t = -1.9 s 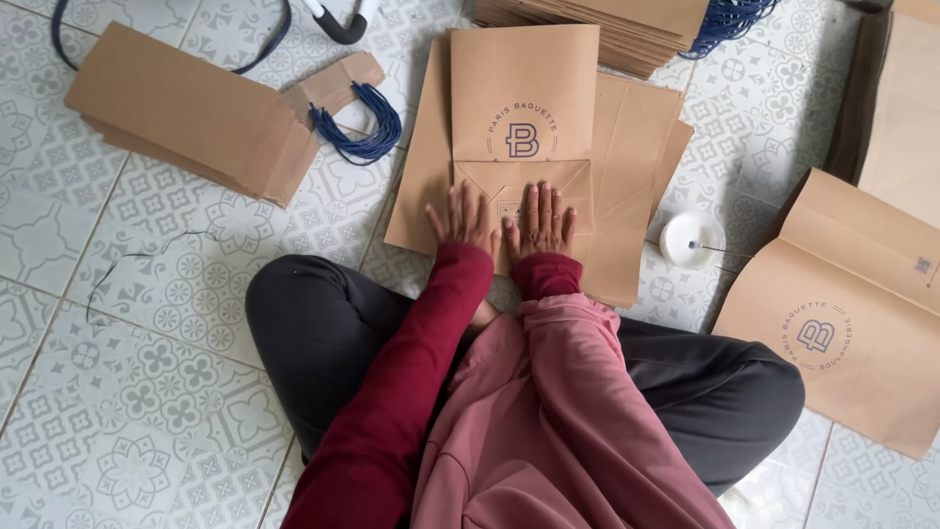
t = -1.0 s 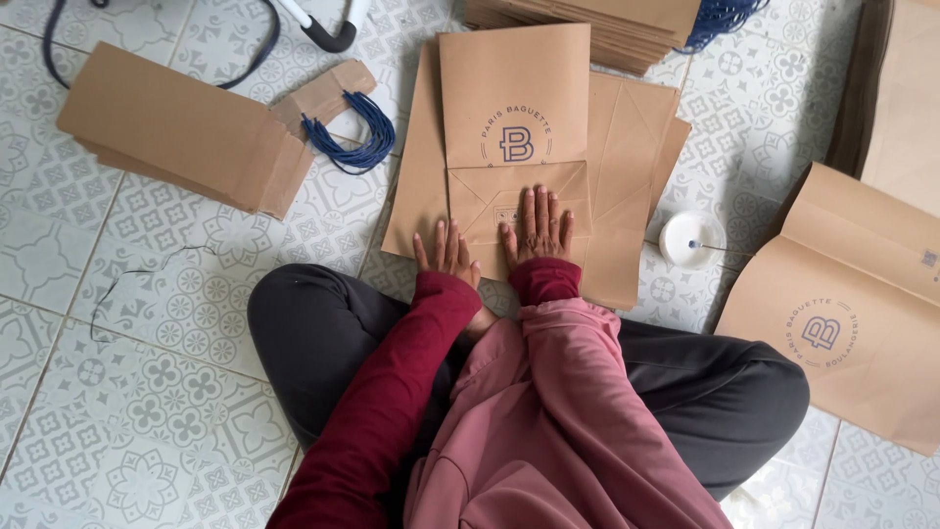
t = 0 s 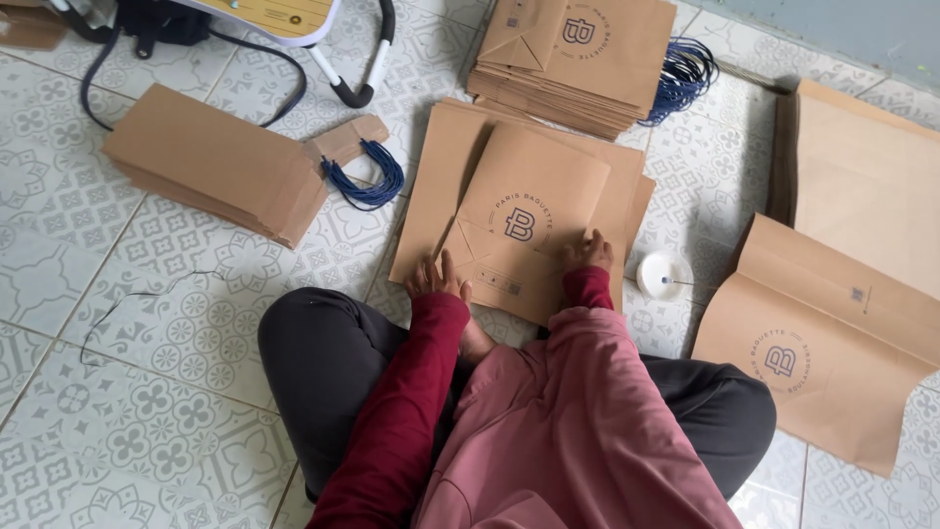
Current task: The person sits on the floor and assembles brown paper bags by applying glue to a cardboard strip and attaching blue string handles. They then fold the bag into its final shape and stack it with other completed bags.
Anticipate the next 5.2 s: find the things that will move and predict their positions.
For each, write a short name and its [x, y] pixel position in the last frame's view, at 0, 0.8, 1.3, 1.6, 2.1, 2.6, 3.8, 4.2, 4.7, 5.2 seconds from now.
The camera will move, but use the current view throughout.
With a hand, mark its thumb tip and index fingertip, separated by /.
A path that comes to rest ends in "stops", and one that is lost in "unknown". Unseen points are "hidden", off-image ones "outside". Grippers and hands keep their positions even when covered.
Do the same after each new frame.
brown paper bag with logo: [526, 220] [542, 210] [515, 214] [506, 212] [500, 197] stops
blue string handle with cardboard strip: hidden hidden hidden hidden hidden hidden [465, 163] [549, 253] [518, 292] [561, 269]
blue string handle with cardboard strip: hidden hidden hidden hidden hidden hidden [436, 179] [492, 253] [504, 244] [504, 244]
left hand: [467, 285]/[445, 252] [469, 272]/[437, 235] [447, 210]/[415, 199] [479, 254]/[455, 234] [447, 221]/[424, 210] [372, 151]/[347, 128] [401, 200]/[371, 176] [483, 278]/[480, 251] [512, 303]/[490, 306] [560, 283]/[556, 268]
right hand: [567, 249]/[594, 229] [621, 265]/[634, 277] [516, 347]/[518, 364] [577, 279]/[589, 262] [581, 258]/[590, 235] [397, 166]/[393, 146] [480, 182]/[488, 184] [563, 275]/[567, 277] [509, 342]/[510, 332] [699, 298]/[714, 307]

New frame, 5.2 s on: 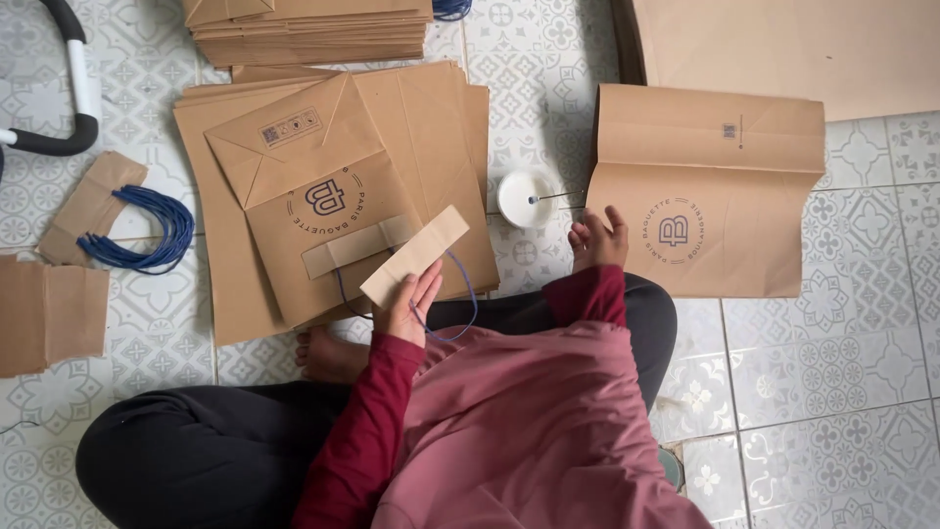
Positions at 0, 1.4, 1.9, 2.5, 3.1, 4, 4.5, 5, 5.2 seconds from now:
blue string handle with cardboard strip: [416, 257] [452, 226] [459, 230] [450, 232] [447, 233] [441, 231] stops
thin glue applicator stick: [552, 195] [533, 199] [509, 203] [505, 203] [497, 206] [494, 210] [478, 227] [479, 226] [505, 206]
left hand: [419, 275]/[412, 257] [456, 247]/[446, 225] [460, 250]/[450, 226] [452, 254]/[442, 228] [447, 256]/[442, 230] [439, 255]/[437, 231] [434, 255]/[433, 234] [429, 256]/[436, 244] [434, 249]/[443, 235]
right hand: [587, 210]/[608, 209] [554, 201]/[556, 205] [528, 210]/[530, 212] [526, 211]/[523, 216] [518, 213]/[518, 221] [519, 223]/[520, 225] [501, 230]/[502, 235] [498, 232]/[498, 240] [528, 211]/[523, 218]

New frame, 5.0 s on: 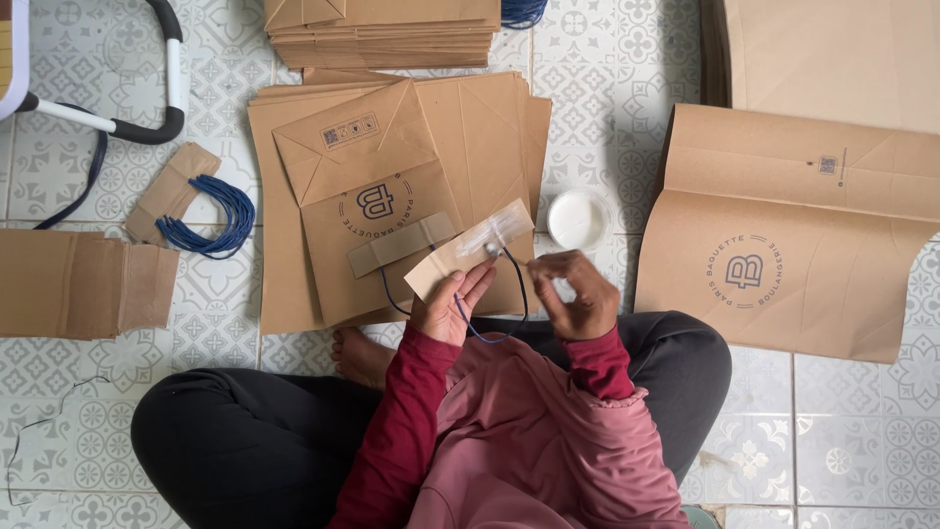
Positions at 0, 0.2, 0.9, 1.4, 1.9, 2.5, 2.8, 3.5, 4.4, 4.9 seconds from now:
thin glue applicator stick: [513, 257] [544, 237] [534, 241] [534, 237] [529, 241] [491, 268] [522, 250] [482, 281] [505, 253] [499, 253]
left hand: [462, 276]/[470, 265] [466, 272]/[476, 260] [467, 278]/[478, 258] [469, 282]/[477, 261] [472, 283]/[484, 268] [474, 283]/[470, 250] [476, 290]/[463, 244] stops
right hand: [532, 266]/[531, 275] [568, 246]/[562, 253] [557, 254]/[558, 264] [556, 249]/[556, 261] [551, 257]/[551, 267] [511, 283]/[510, 290] [551, 263]/[550, 272] [499, 295]/[497, 303] [529, 268]/[526, 271] [522, 270]/[525, 266]

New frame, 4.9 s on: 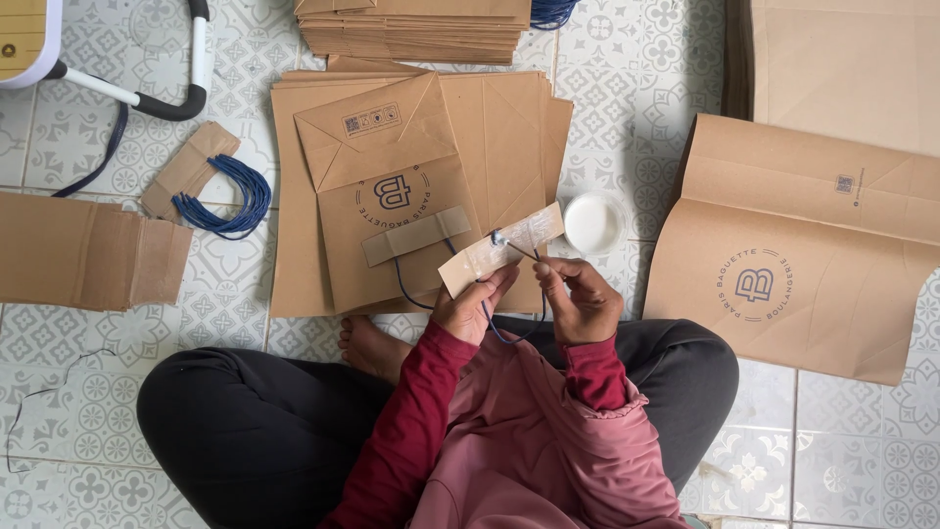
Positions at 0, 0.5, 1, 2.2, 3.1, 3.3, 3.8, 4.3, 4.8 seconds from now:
blue string handle with cardboard strip: [501, 248] [503, 251] [500, 249] [506, 251] [504, 251] [500, 253] [496, 253] [485, 256] [498, 282]
thin glue applicator stick: [519, 250] [519, 251] [519, 254] [483, 280] [484, 287] [500, 274] [551, 240] [586, 237] [617, 234]
left hand: [497, 286]/[482, 240] [500, 285]/[488, 240] [500, 283]/[489, 241] [509, 295]/[498, 241] [507, 295]/[499, 252] [504, 294]/[496, 245] [499, 294]/[494, 245] [483, 287]/[480, 239] [486, 298]/[486, 255]
right hand: [540, 269]/[544, 264] [545, 261]/[546, 262] [545, 269]/[547, 268] [507, 282]/[507, 282] [515, 288]/[511, 290] [531, 278]/[525, 279] [576, 259]/[577, 257] [572, 244]/[572, 224] [495, 301]/[470, 307]

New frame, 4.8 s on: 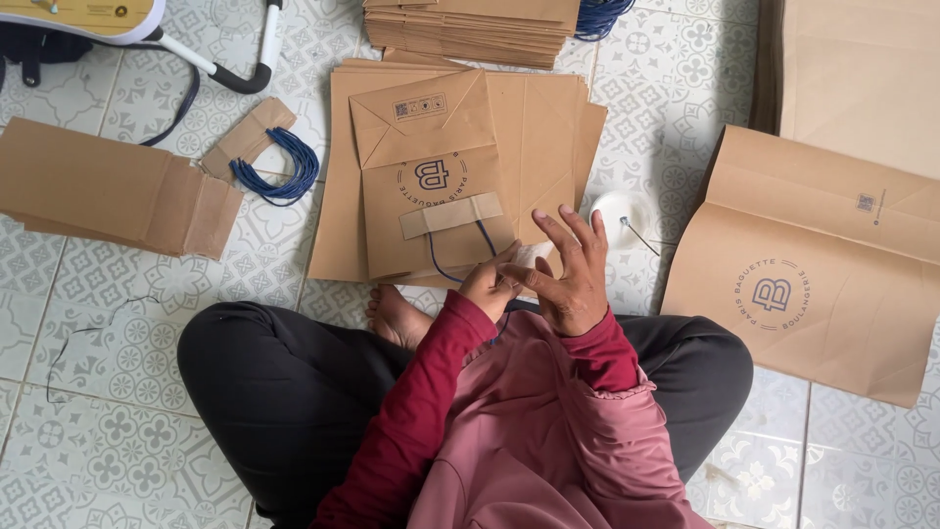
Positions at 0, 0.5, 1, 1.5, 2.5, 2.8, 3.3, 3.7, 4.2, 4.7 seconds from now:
brown paper bag with logo: [430, 175] [430, 175] [430, 175] [430, 175] [418, 176] [403, 168] [393, 160] [408, 168] [420, 176] [420, 177]
blue string handle with cardboard strip: [526, 264] [528, 262] [521, 256] [525, 258] [632, 237] [430, 300] [450, 259] [457, 256] [460, 260] [461, 275]
blue string handle with cardboard strip: [449, 215] [449, 215] [449, 215] [449, 215] [449, 215] [454, 189] [452, 186] [463, 193] stops
left hand: [513, 279]/[516, 238] [525, 285]/[530, 247] [517, 281]/[520, 226] [507, 278]/[518, 228] [448, 256]/[457, 235] [431, 220]/[440, 215] [430, 215]/[441, 209] [440, 235]/[456, 215] [449, 251]/[458, 218] [447, 258]/[455, 220]
right hand: [531, 264]/[505, 270] [542, 265]/[509, 264] [514, 296]/[505, 250] [582, 260]/[567, 233] [582, 281]/[591, 278] [474, 319]/[481, 309] [502, 276]/[503, 268] [479, 268]/[479, 263] [481, 274]/[477, 268] [485, 277]/[478, 275]

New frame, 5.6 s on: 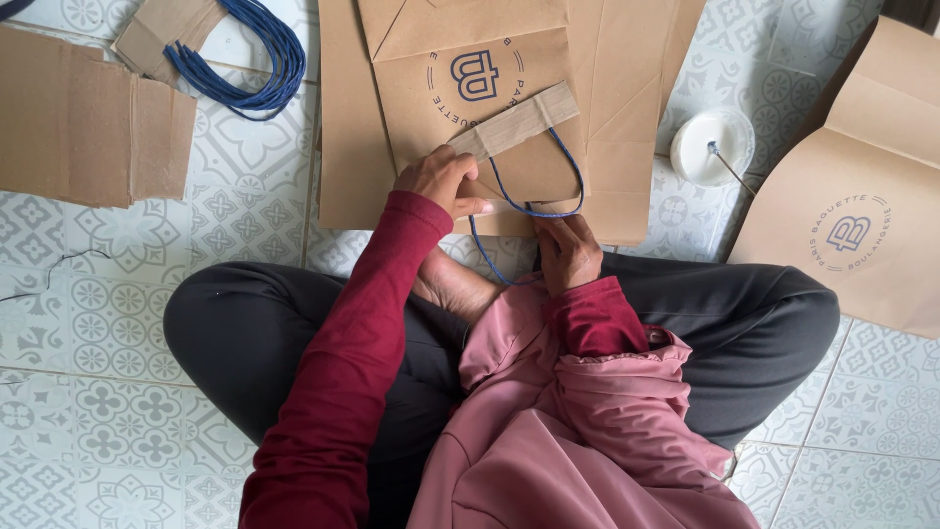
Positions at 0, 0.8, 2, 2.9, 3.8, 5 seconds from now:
blue string handle with cardboard strip: [514, 238] [512, 239] [497, 269] [497, 273] hidden hidden
blue string handle with cardboard strip: [514, 125] [514, 125] [514, 125] [560, 107] [568, 147] [574, 165]
left hand: [482, 204]/[471, 181] [483, 205]/[472, 183] [484, 199]/[480, 189] [528, 218]/[521, 193] [541, 202]/[538, 164] [533, 203]/[524, 154]
right hand: [542, 222]/[533, 219] [542, 223]/[534, 217] [539, 225]/[533, 221] [551, 195]/[552, 188] [610, 192]/[611, 185] [612, 223]/[617, 218]

